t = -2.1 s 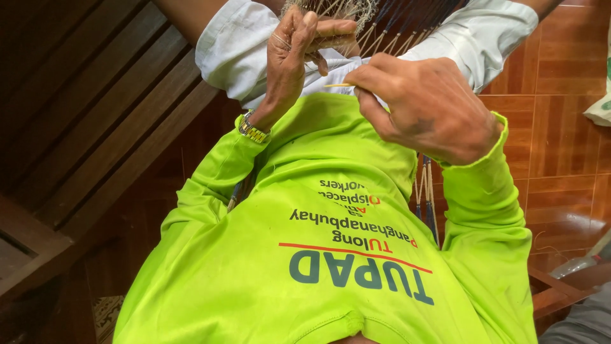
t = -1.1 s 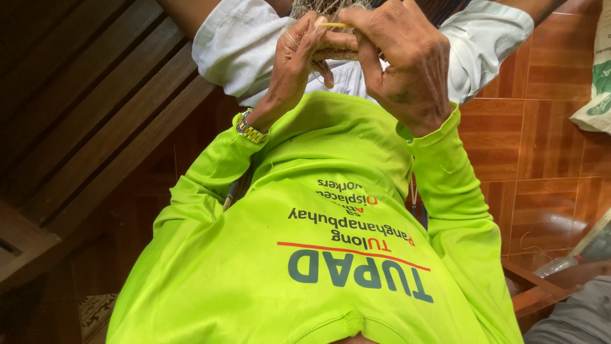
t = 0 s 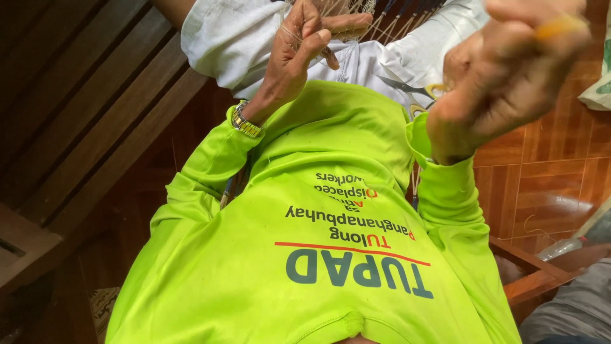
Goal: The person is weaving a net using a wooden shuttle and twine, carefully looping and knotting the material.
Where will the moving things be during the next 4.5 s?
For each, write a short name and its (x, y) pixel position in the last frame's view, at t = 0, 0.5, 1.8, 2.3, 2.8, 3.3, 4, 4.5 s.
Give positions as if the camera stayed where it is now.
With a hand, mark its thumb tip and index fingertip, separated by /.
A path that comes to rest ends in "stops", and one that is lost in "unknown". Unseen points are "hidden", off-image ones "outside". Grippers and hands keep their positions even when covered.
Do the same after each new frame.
wooden netting shuttle: (554, 31) (395, 52) (376, 99) (437, 51) (442, 23) (334, 109) (371, 41) (357, 35)
twine net: (332, 11) (336, 12) (341, 13) (346, 17) (353, 13) (347, 17) (349, 17) (349, 10)
left hand: (327, 29)/(308, 35) (332, 32)/(311, 36) (327, 27)/(307, 32) (324, 25)/(311, 28) (330, 25)/(312, 30) (344, 34)/(317, 30) (315, 12)/(321, 27) (325, 25)/(330, 35)
right hand: (517, 35)/(501, 20) (386, 57)/(383, 62) (355, 102)/(341, 97) (402, 37)/(391, 40) (401, 8)/(383, 27) (325, 106)/(305, 95) (379, 54)/(372, 47) (374, 55)/(365, 42)

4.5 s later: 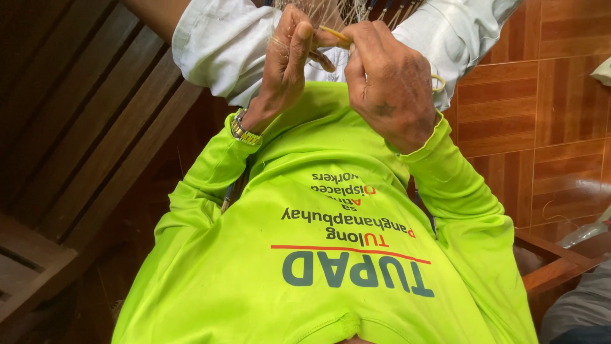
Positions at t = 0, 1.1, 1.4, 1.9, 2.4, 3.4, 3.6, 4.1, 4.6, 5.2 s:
wooden netting shuttle: (339, 35) (325, 46) (304, 34) hidden hidden (380, 39) (383, 38) (383, 40) (383, 40) (376, 43)
twine net: (329, 11) (316, 13) (321, 13) (325, 17) (323, 16) (329, 15) (331, 17) (329, 19) (335, 21) (326, 29)
left hand: (306, 29)/(313, 37) (309, 30)/(313, 48) (306, 31)/(318, 45) (320, 36)/(313, 47) (296, 28)/(297, 44) (288, 16)/(302, 17) (281, 13)/(277, 25) (295, 15)/(305, 14) (299, 5)/(326, 8) (287, 5)/(314, 30)
right hand: (358, 53)/(348, 41) (318, 46)/(332, 29) (306, 34)/(315, 18) unknown

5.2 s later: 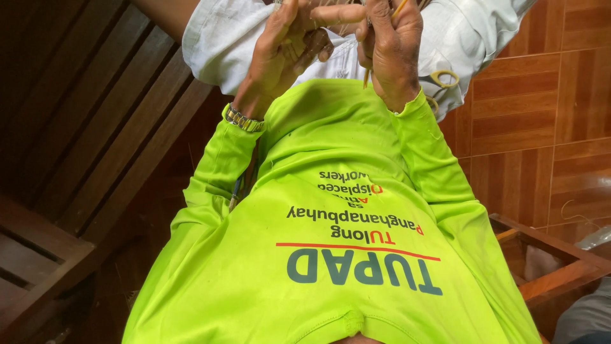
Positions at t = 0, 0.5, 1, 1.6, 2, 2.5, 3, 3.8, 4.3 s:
wooden netting shuttle: (385, 34) (386, 33) (384, 34) (394, 44) (384, 92) (394, 85) (399, 78) (401, 77) (395, 76)
twine net: (332, 21) (333, 22) (334, 22) (325, 11) stops
left hand: outside/(320, 22) outside/(323, 16) outside/(286, 31) outside/(277, 26) outside/(277, 31) outside/(282, 31) outside/(278, 33) (299, 15)/(281, 26) (288, 1)/(285, 19)
right hand: outside/(374, 23) outside/(370, 31) outside/(366, 32) (361, 38)/(352, 51) (341, 87)/(329, 85) (350, 72)/(341, 80) (360, 59)/(350, 61) (361, 55)/(351, 57) (355, 55)/(346, 59)

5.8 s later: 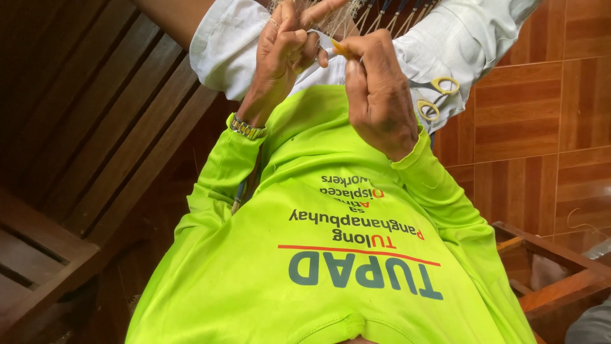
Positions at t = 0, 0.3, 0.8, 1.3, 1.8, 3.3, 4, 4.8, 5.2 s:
wooden netting shuttle: (342, 49) (340, 47) (341, 43) (332, 41) (409, 62) (316, 114) (366, 74) (401, 59) (472, 67)
twine net: (329, 19) (328, 18) (318, 19) (322, 17) (326, 31) (336, 32) (335, 32) (327, 33) (324, 36)
left hand: (308, 33)/(285, 36) (308, 35)/(287, 37) (308, 31)/(292, 37) (322, 43)/(306, 45) (301, 32)/(298, 40) (314, 38)/(311, 44) (309, 37)/(306, 47) (304, 37)/(306, 47) (298, 35)/(297, 59)
right hand: (354, 62)/(340, 50) (347, 51)/(335, 33) (344, 45)/(336, 37) (330, 35)/(326, 26) (447, 54)/(432, 42) (324, 89)/(311, 81) (374, 57)/(371, 47) (442, 55)/(419, 48) (510, 62)/(489, 49)

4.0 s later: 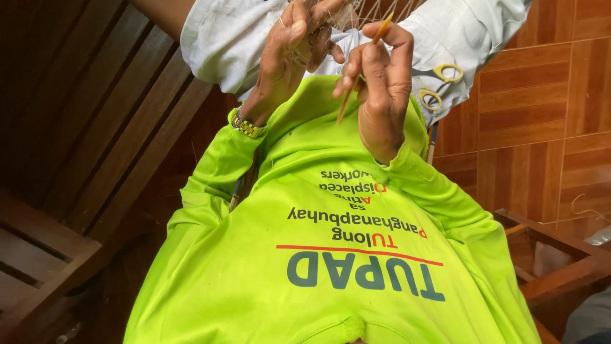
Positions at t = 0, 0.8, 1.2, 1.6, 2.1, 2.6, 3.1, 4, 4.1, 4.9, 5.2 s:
wooden netting shuttle: (363, 65) (399, 49) (475, 57) (418, 55) (443, 61) (469, 100) (498, 85) (518, 45) (510, 42) (374, 9) (349, 8)
twine net: (329, 19) (321, 21) (318, 24) (316, 23) (318, 23) (317, 23) (316, 21) (314, 23) (315, 23) outside outside
left hand: (302, 26)/(299, 37) (296, 26)/(299, 37) (290, 24)/(290, 49) (291, 27)/(288, 51) (293, 16)/(291, 41) (288, 13)/(287, 42) (281, 9)/(282, 34) (277, 8)/(281, 37) (279, 10)/(281, 34) (282, 13)/(282, 40) (281, 19)/(287, 43)
right hand: (371, 47)/(367, 35) (442, 45)/(418, 36) (516, 52)/(493, 37) (378, 52)/(380, 38) (399, 51)/(393, 55) (406, 115)/(396, 113) (447, 83)/(431, 86) (487, 26)/(469, 46) (473, 16)/(459, 33) (393, 11)/(378, 1) (381, 15)/(358, 3)

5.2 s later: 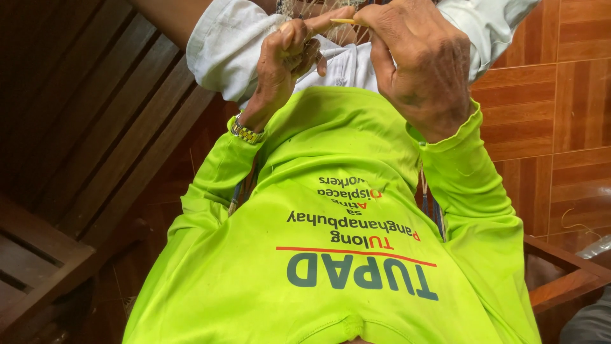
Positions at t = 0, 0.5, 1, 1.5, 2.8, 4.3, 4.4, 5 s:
wooden netting shuttle: (351, 22) (339, 53) (333, 47) (296, 56) (431, 92) (338, 92) stops
twine net: (317, 11) (318, 25) (314, 23) (319, 15) (329, 27) (332, 31) stops
left hand: (287, 31)/(291, 54) (289, 22)/(288, 47) (289, 20)/(289, 45) (293, 40)/(312, 53) (291, 28)/(289, 50) (295, 32)/(295, 57) stops
right hand: (380, 29)/(360, 18) (352, 57)/(340, 48) (342, 49)/(333, 43) (302, 49)/(303, 35) (450, 112)/(462, 107) (328, 63)/(320, 65) (328, 69)/(320, 70) (326, 69)/(319, 70)

